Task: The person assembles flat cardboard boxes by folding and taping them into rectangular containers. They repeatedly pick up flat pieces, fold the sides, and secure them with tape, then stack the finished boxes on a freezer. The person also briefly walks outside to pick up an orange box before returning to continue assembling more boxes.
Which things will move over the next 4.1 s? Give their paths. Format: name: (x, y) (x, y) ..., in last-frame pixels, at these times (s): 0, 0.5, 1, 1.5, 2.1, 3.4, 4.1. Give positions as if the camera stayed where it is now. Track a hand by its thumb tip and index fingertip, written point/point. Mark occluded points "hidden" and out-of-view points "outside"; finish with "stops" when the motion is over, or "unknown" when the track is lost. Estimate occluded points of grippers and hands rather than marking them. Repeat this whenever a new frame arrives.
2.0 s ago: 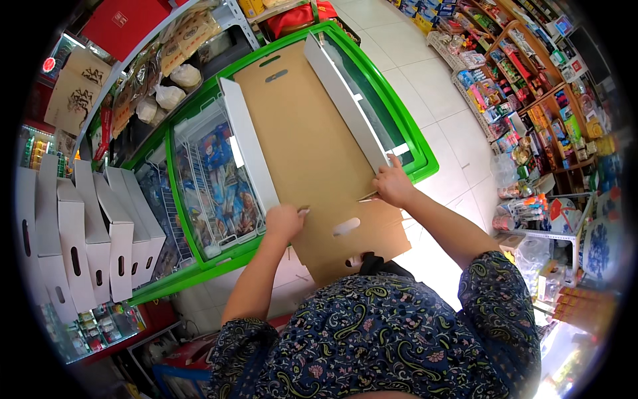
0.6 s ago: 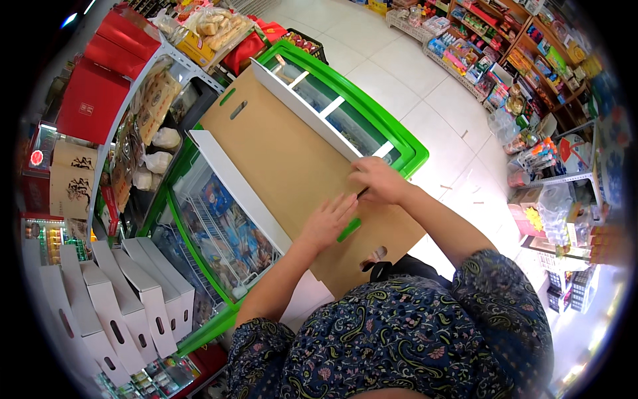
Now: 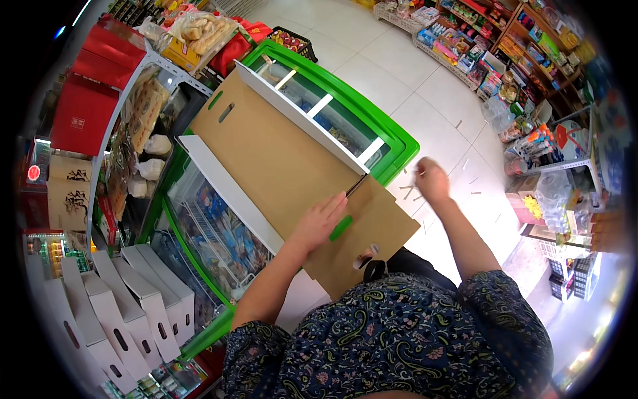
white and brown cardboard tray box: (284, 175) (284, 172) (274, 167) (272, 162) (263, 161) (261, 160) (256, 155)
left hand: (337, 221)/(344, 201) (337, 222)/(346, 202) (336, 216)/(343, 198) (341, 212)/(341, 210) (283, 263)/(275, 246) (296, 258)/(275, 243) (304, 246)/(294, 209)
right hand: (417, 173)/(418, 165) (393, 200)/(383, 187) (373, 185)/(365, 177) (365, 181)/(365, 170) (362, 182)/(370, 171) (349, 174)/(368, 156) (336, 171)/(355, 154)

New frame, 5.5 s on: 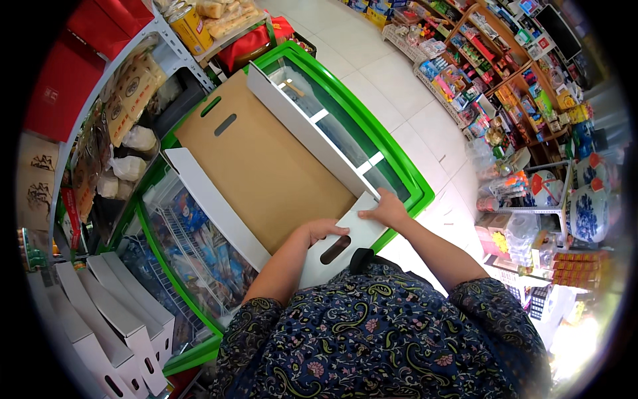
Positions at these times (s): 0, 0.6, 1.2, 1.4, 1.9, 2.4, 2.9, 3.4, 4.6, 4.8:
white and brown cardboard tray box: (271, 175) (273, 177) (282, 188) (279, 186) (282, 191) (279, 186) (280, 177) (278, 195) (266, 201) (268, 197)
left hand: (348, 231)/(351, 232) (350, 226)/(352, 230) (322, 281)/(314, 262) (317, 282)/(311, 259) (320, 292)/(323, 257) (323, 275)/(323, 272) (334, 257)/(331, 252) (315, 277)/(298, 264) (268, 310)/(260, 307) (264, 310)/(259, 305)
right hand: (360, 215)/(374, 197) (377, 238)/(363, 222) (375, 232)/(370, 231) (376, 230)/(369, 231) (362, 241)/(362, 240) (378, 224)/(374, 222) (381, 214)/(376, 216) (358, 182)/(356, 170) (298, 100)/(307, 98) (315, 109)/(319, 109)

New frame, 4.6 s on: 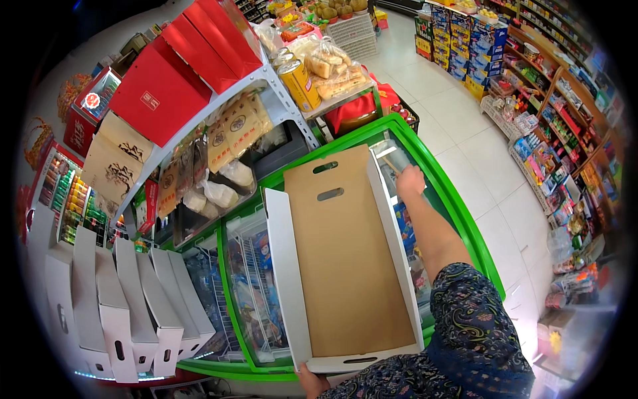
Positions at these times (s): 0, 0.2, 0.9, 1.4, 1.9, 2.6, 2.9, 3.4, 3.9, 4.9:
white and brown cardboard tray box: (346, 267) (349, 264) (343, 265) (354, 266) (371, 248) (397, 301) (405, 296) (400, 290) (407, 272) (389, 269)
long thin cardboard strip: (393, 168) (399, 176) (464, 207) (507, 231) hidden hidden hidden hidden hidden hidden
small cardboard scrap: hidden hidden hidden hidden hidden hidden (497, 273) (530, 273) hidden hidden
left hand: (309, 363)/(303, 357) (306, 362)/(303, 356) (303, 363)/(300, 356) (308, 360)/(307, 356) (291, 332)/(289, 326) (283, 236)/(289, 228) (326, 187)/(329, 172) (401, 365)/(405, 360) (412, 333)/(418, 325) (432, 345)/(432, 345)
right hand: (397, 178)/(406, 176) (412, 189)/(416, 190) (401, 182)/(406, 181) (510, 245)/(514, 247) (461, 269)/(462, 256) (533, 292)/(553, 263) (502, 279)/(504, 273) (532, 288)/(532, 286) (463, 346)/(462, 336) (473, 321)/(477, 311)

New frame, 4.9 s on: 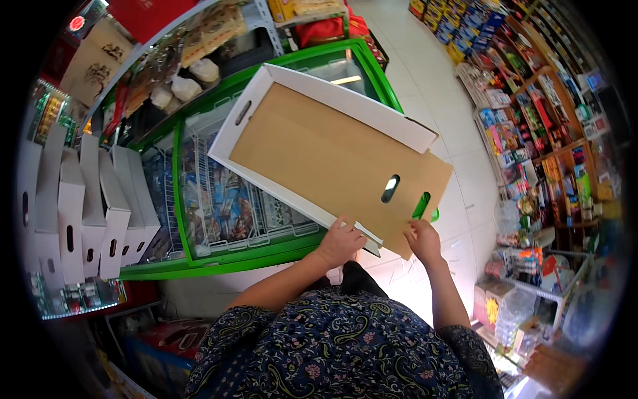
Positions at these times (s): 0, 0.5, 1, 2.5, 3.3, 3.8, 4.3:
white and brown cardboard tray box: (324, 155) (320, 159) (314, 179) (312, 167) (316, 171) (320, 160) (309, 155)
left hand: (359, 244)/(359, 243) (341, 252)/(342, 251) (276, 255)/(274, 255) (309, 237)/(315, 224) (329, 245)/(350, 228) (329, 238)/(351, 229) (317, 208)/(320, 192)
right hand: (404, 233)/(408, 224) (389, 250)/(394, 248) (425, 232)/(408, 216) (370, 218)/(370, 219) (380, 254)/(383, 259) (383, 234)/(388, 230) (378, 218)/(378, 214)

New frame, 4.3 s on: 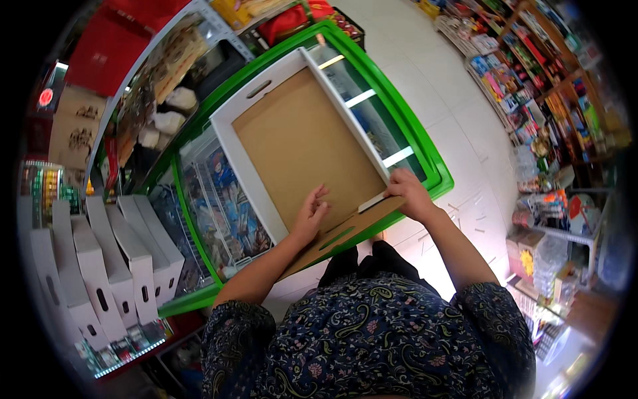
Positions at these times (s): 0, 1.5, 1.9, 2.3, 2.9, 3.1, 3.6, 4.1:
white and brown cardboard tray box: (304, 155) (294, 140) (295, 138) (292, 139) (309, 138) (306, 139) (309, 135) (307, 142)
left hand: (327, 205)/(326, 188) (297, 239)/(285, 220) (297, 226)/(306, 205) (299, 224)/(308, 204) (319, 224)/(323, 219) (320, 221)/(320, 220) (333, 215)/(336, 212) (326, 232)/(340, 218)
right hand: (391, 201)/(390, 197) (381, 179)/(400, 171) (381, 174)/(400, 172) (360, 205)/(342, 188) (368, 203)/(356, 203) (377, 198)/(371, 193) (387, 195)/(379, 196) (388, 199)/(369, 205)

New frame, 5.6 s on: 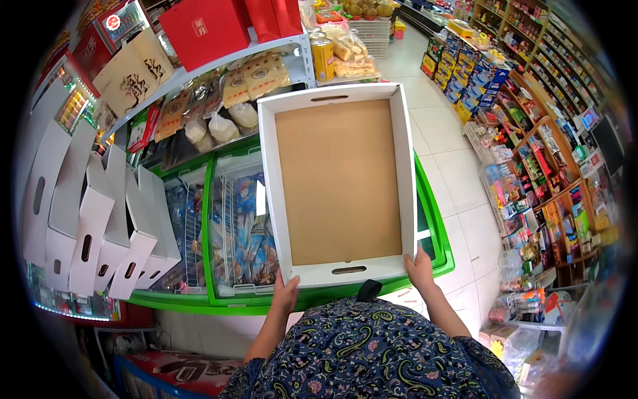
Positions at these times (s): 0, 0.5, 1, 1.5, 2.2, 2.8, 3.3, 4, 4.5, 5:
white and brown cardboard tray box: (339, 182) (338, 213) (343, 218) (341, 220) (341, 216) (339, 224) (332, 225) (339, 235) (253, 228) (317, 248)
left hand: (298, 279)/(289, 263) (299, 295)/(292, 277) (310, 188)/(304, 164) (363, 165)/(366, 145) (359, 161)/(367, 144) (292, 263)/(274, 247) (304, 292)/(290, 273) (264, 309)/(242, 234) (207, 315)/(208, 287) (243, 312)/(244, 299)
right hand: (406, 257)/(409, 242) (401, 272)/(404, 258) (390, 182)/(405, 166) (383, 165)/(384, 146) (381, 163)/(381, 143) (401, 272)/(403, 258) (415, 265)/(404, 234) (433, 229)/(436, 203) (343, 289)/(342, 245) (370, 298)/(377, 274)

